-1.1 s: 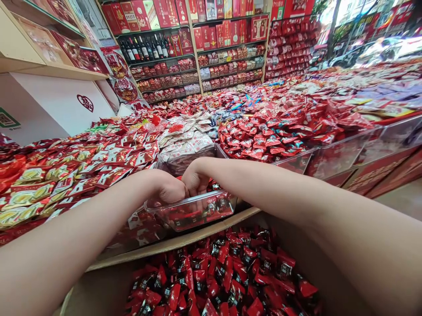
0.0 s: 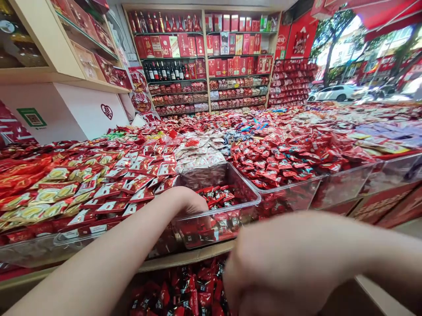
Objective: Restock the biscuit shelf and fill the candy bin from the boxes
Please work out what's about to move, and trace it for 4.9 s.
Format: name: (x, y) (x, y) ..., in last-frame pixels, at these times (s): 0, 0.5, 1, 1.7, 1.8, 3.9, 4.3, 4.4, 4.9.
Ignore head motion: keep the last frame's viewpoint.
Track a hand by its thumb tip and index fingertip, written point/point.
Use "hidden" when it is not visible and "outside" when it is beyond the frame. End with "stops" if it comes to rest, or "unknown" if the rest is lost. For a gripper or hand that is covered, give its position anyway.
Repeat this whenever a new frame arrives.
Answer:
red and black wrapped candy: hidden hidden (223, 273) (249, 286) (248, 265) hidden hidden hidden hidden
left hand: (214, 221)/(209, 224) (218, 223)/(208, 235) (221, 225)/(207, 237) (213, 232)/(204, 237) (217, 230)/(207, 239) (215, 230)/(208, 232) (214, 230)/(208, 230) (213, 230)/(207, 231) (210, 230)/(204, 230)
right hand: (244, 295)/outside (234, 309)/(222, 295) (222, 294)/(230, 275) (255, 295)/(245, 283) (254, 281)/(239, 276) (224, 235)/(223, 228) (217, 232)/(214, 226) (225, 236)/(219, 227) (224, 233)/(214, 221)

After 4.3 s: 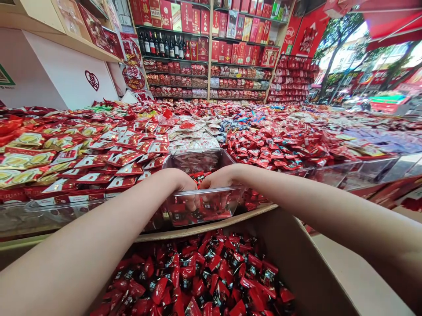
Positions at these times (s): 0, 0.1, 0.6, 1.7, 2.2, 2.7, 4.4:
right hand: (204, 211)/(201, 207) (211, 215)/(206, 208) (210, 213)/(202, 203) (201, 209)/(198, 207) (200, 200)/(203, 201) (210, 211)/(216, 207) unknown

